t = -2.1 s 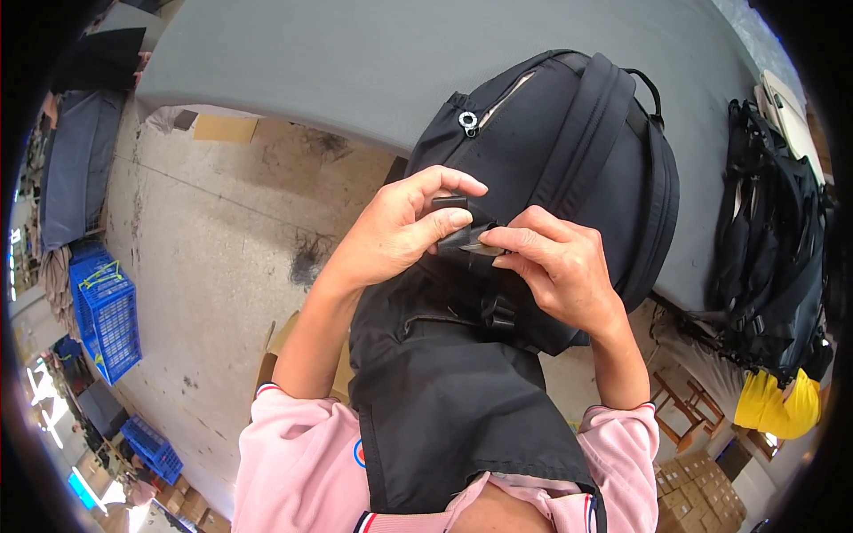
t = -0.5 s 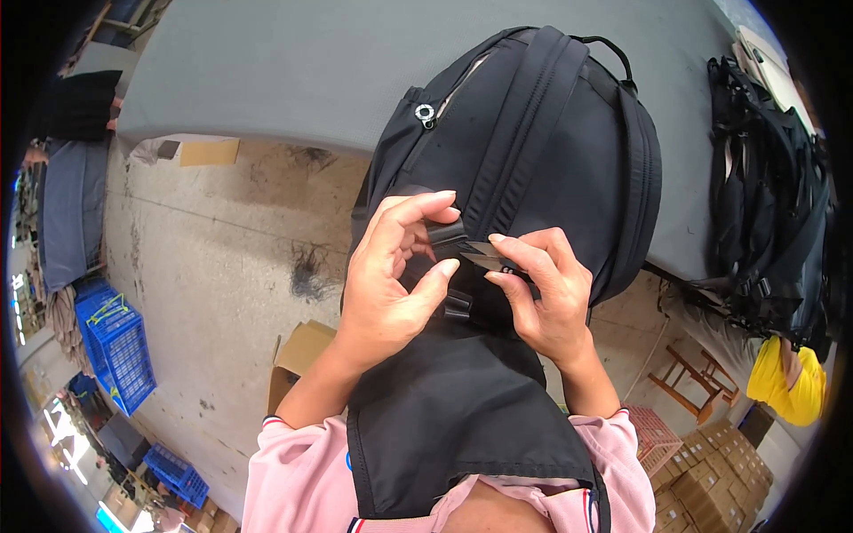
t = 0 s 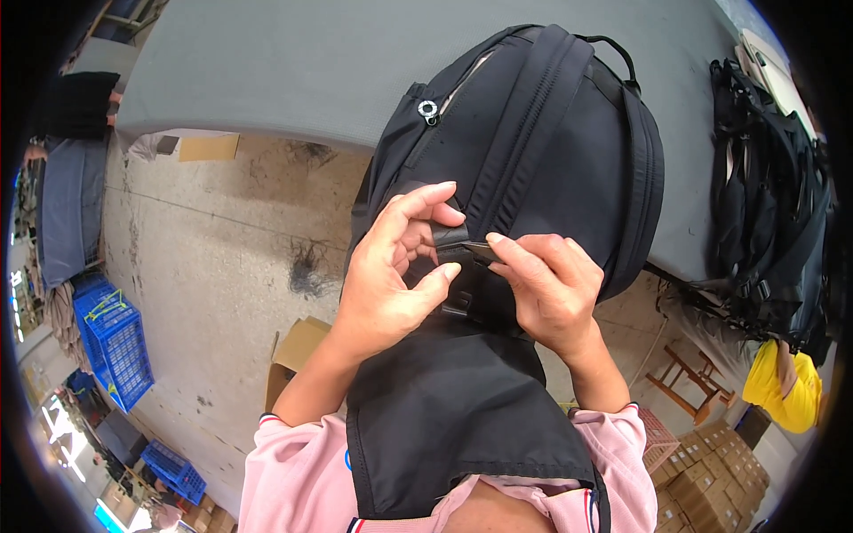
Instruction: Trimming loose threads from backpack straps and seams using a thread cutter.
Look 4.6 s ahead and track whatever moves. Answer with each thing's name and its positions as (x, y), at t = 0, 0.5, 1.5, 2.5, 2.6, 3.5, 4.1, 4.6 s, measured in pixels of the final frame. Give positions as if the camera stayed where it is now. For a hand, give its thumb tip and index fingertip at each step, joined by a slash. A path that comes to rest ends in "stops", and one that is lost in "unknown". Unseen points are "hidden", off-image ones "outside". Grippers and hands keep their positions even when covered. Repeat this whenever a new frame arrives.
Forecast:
black backpack: (516, 167) (513, 164) (510, 167) (509, 174) (510, 174) (530, 166) (551, 76) (581, 101)
thread snips with orange cord: (488, 252) (485, 255) (515, 263) (455, 262) (458, 253) (538, 190) (655, 176) (581, 256)
left hand: (452, 271)/(449, 184) (446, 268)/(447, 181) (464, 301)/(453, 232) (396, 165)/(398, 194) (399, 154)/(410, 192) (421, 142)/(437, 191) (487, 156)/(502, 157) (544, 181)/(538, 147)
right hand: (499, 266)/(497, 237) (499, 267)/(496, 238) (483, 268)/(501, 234) (454, 251)/(431, 212) (456, 238)/(448, 192) (552, 170)/(536, 147) (633, 164)/(647, 125) (567, 235)/(594, 204)

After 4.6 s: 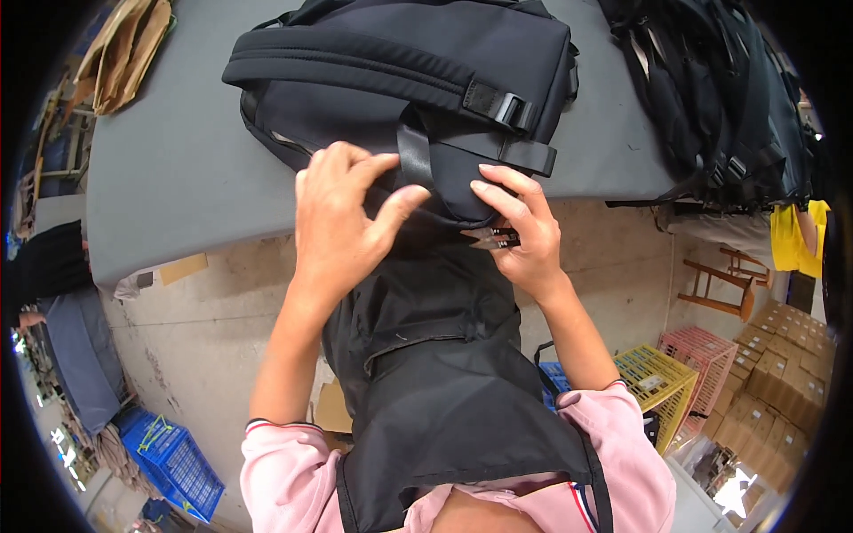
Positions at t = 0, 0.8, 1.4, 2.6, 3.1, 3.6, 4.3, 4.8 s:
black backpack: (413, 93) (414, 93) (404, 93) (401, 97) (401, 98) (399, 98) (398, 106) (406, 96)
thread snips with orange cord: (496, 239) (509, 224) (516, 225) (504, 194) (505, 197) (499, 205) (506, 242) (529, 261)
left hand: (412, 191)/(391, 164) (465, 177)/(446, 172) (476, 209)/(447, 167) (447, 204)/(450, 195) (446, 203)/(449, 196) (447, 206)/(447, 201) (445, 240)/(434, 235) (450, 242)/(442, 232)
right hand: (479, 222)/(477, 184) (498, 208)/(498, 190) (489, 213)/(491, 189) (510, 203)/(508, 182) (511, 206)/(509, 189) (509, 215)/(511, 197) (496, 237)/(488, 206) (485, 252)/(486, 250)

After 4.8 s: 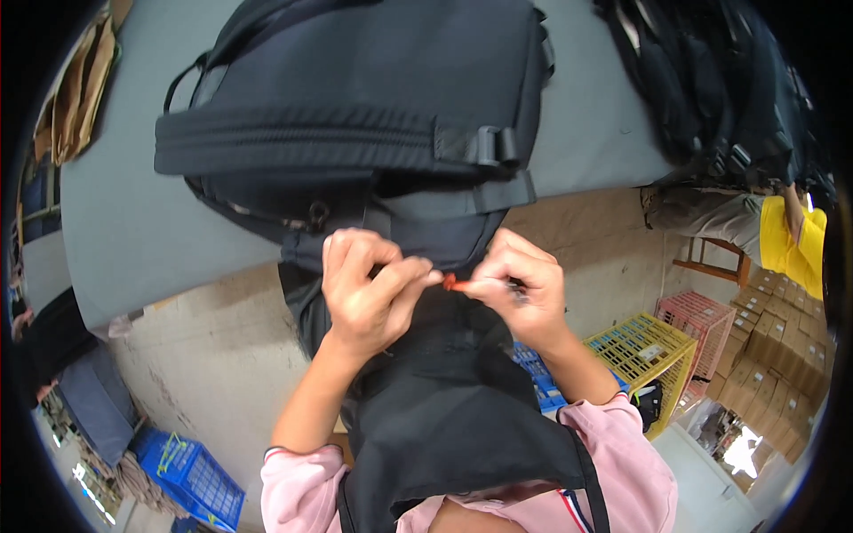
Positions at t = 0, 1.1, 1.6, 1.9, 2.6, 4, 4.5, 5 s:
black backpack: (363, 113) (381, 200) (358, 202) (356, 203) (357, 200) (360, 198) (366, 203) (353, 205)
thread snips with orange cord: (514, 289) (548, 191) (545, 195) (534, 190) (519, 187) (518, 228) (526, 240) (516, 219)
left hand: (428, 272)/(418, 267) (506, 145)/(458, 144) (491, 154)/(463, 162) (486, 160)/(463, 156) (485, 161)/(464, 154) (455, 152)/(455, 148) (385, 175)/(419, 190) (417, 205)/(365, 175)
right hand: (466, 282)/(467, 281) (487, 205)/(503, 190) (536, 205)/(541, 179) (542, 201)/(542, 178) (539, 207)/(535, 181) (479, 249)/(498, 192) (483, 242)/(494, 210) (481, 208)/(502, 212)

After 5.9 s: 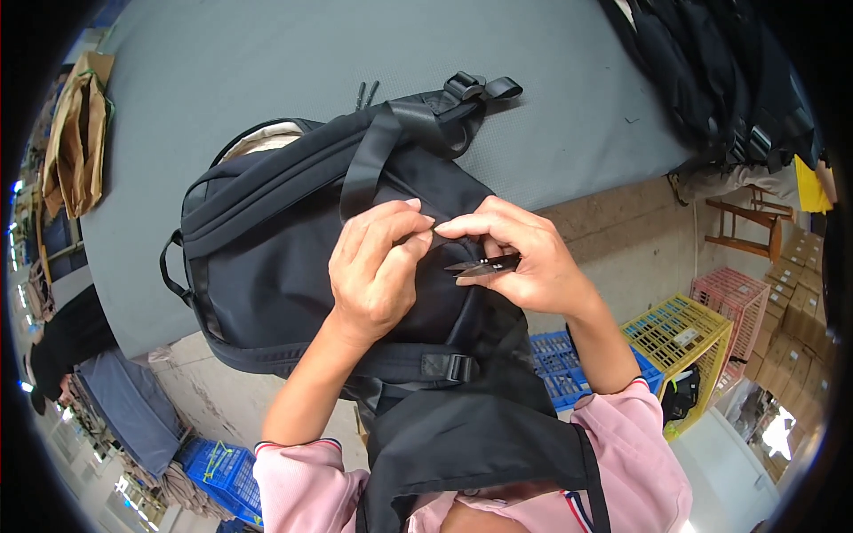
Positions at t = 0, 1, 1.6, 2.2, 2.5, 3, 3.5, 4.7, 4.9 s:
black backpack: (327, 247) (324, 249) (323, 249) (317, 251) (316, 252) (319, 253) (319, 250) (304, 255) (314, 262)
thread snips with orange cord: (489, 265) (486, 246) (480, 261) (494, 250) (467, 245) (511, 235) (538, 254) (526, 218) (474, 227)
left hand: (426, 238)/(419, 236) (423, 252)/(417, 253) (427, 247)/(419, 258) (429, 247)/(420, 253) (427, 242)/(417, 247) (430, 246)/(421, 241) (439, 241)/(422, 234) (378, 244)/(336, 210) (349, 200)/(333, 171)
right hand: (462, 283)/(446, 231) (463, 267)/(470, 230) (490, 276)/(494, 256) (471, 256)/(476, 227) (469, 243)/(465, 234) (483, 239)/(479, 229) (500, 261)/(508, 252) (489, 204)/(482, 211) (432, 226)/(449, 204)

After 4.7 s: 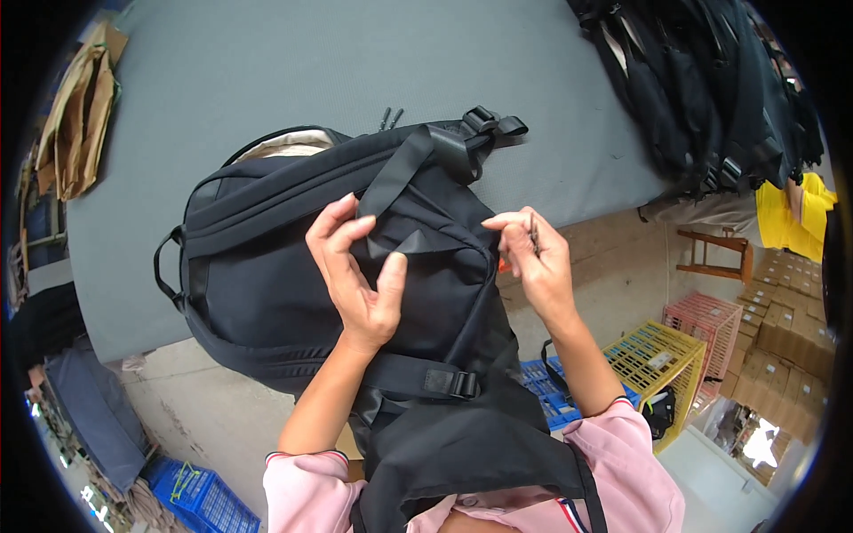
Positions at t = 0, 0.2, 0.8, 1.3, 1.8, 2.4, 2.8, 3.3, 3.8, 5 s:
black backpack: (327, 260) (334, 267) (333, 275) (327, 275) (330, 275) (332, 259) (340, 271) (292, 299) (249, 222) (251, 222)
thread snips with orange cord: (533, 237) (488, 244) (427, 189) (439, 194) (457, 201) (496, 126) (536, 132) (570, 153) (464, 283) (456, 281)
left hand: (402, 253)/(367, 217) (376, 209)/(359, 182) (365, 237)/(343, 192) (367, 244)/(362, 214) (365, 252)/(360, 223) (382, 275)/(392, 265) (232, 327)/(176, 343) (244, 362)/(261, 348) (179, 210)/(170, 189) (389, 323)/(369, 286)
right hand: (503, 223)/(492, 231) (452, 240)/(465, 222) (410, 202)/(429, 204) (418, 214)/(427, 220) (437, 213)/(445, 221) (487, 135)/(487, 94) (521, 152)/(519, 121) (544, 155)/(518, 91) (413, 313)/(418, 229) (419, 293)/(423, 252)

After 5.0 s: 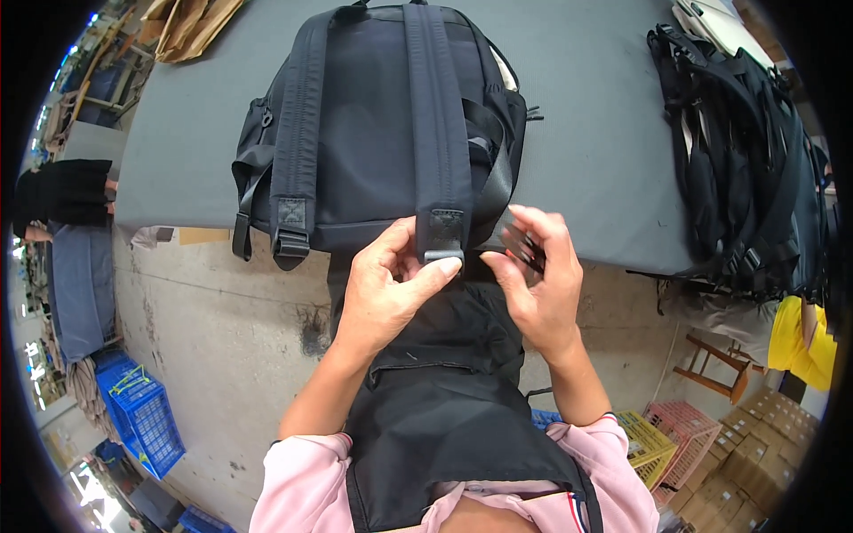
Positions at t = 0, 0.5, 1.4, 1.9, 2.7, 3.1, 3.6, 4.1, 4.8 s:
thread snips with orange cord: (525, 248) (484, 220) (488, 221) (501, 227) (479, 222) (540, 215) (475, 229) (467, 229) (474, 254)
right hand: (488, 250)/(511, 213) (491, 234)/(495, 204) (476, 237)/(481, 209) (496, 238)/(509, 210) (475, 233)/(483, 208) (517, 226)/(528, 203) (483, 243)/(493, 219) (475, 244)/(483, 222) (460, 260)/(464, 253)

